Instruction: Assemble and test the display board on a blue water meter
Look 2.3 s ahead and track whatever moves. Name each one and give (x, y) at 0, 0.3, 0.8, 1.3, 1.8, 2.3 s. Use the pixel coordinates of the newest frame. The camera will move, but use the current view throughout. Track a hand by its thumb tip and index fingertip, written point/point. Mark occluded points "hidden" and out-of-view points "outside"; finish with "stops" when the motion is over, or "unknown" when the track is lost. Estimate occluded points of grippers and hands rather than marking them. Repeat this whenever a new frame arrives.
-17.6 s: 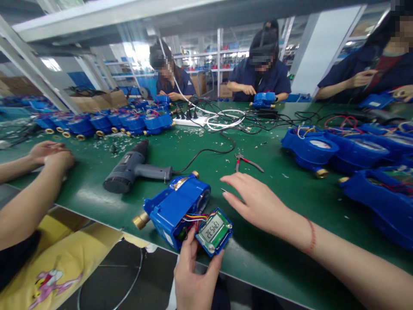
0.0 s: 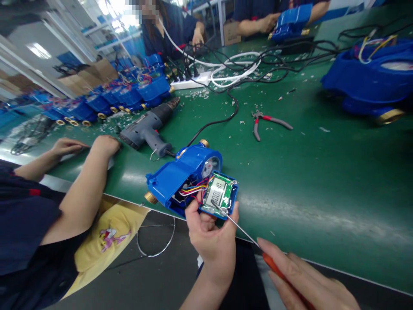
orange-handled screwdriver: hidden hidden (207, 221) (213, 237) (204, 232) (257, 139)
left hand: (233, 203)/(201, 195) (235, 205)/(205, 194) (233, 209)/(209, 194) (231, 210)/(211, 193) (232, 207)/(212, 192) (233, 206)/(207, 191)

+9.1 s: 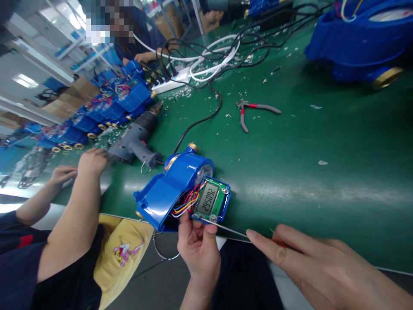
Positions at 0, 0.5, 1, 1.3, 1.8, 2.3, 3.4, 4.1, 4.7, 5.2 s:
orange-handled screwdriver: (257, 239) (257, 229) (259, 226) (256, 215) (252, 233) (254, 237) (254, 238) (257, 234) (249, 225) (246, 233)
left hand: (212, 220)/(190, 202) (213, 219)/(191, 204) (215, 222)/(193, 205) (216, 225)/(195, 206) (214, 222)/(190, 206) (212, 219)/(188, 206) (224, 209)/(193, 196) (228, 207)/(194, 197) (226, 211)/(194, 202) (224, 208)/(192, 198)
right hand: (308, 270)/(251, 236) (295, 234)/(248, 232) (302, 234)/(248, 224) (286, 219)/(255, 229) (299, 251)/(244, 230) (293, 253)/(247, 235) (290, 266)/(243, 232) (309, 265)/(252, 232) (280, 231)/(241, 223) (291, 268)/(241, 231)

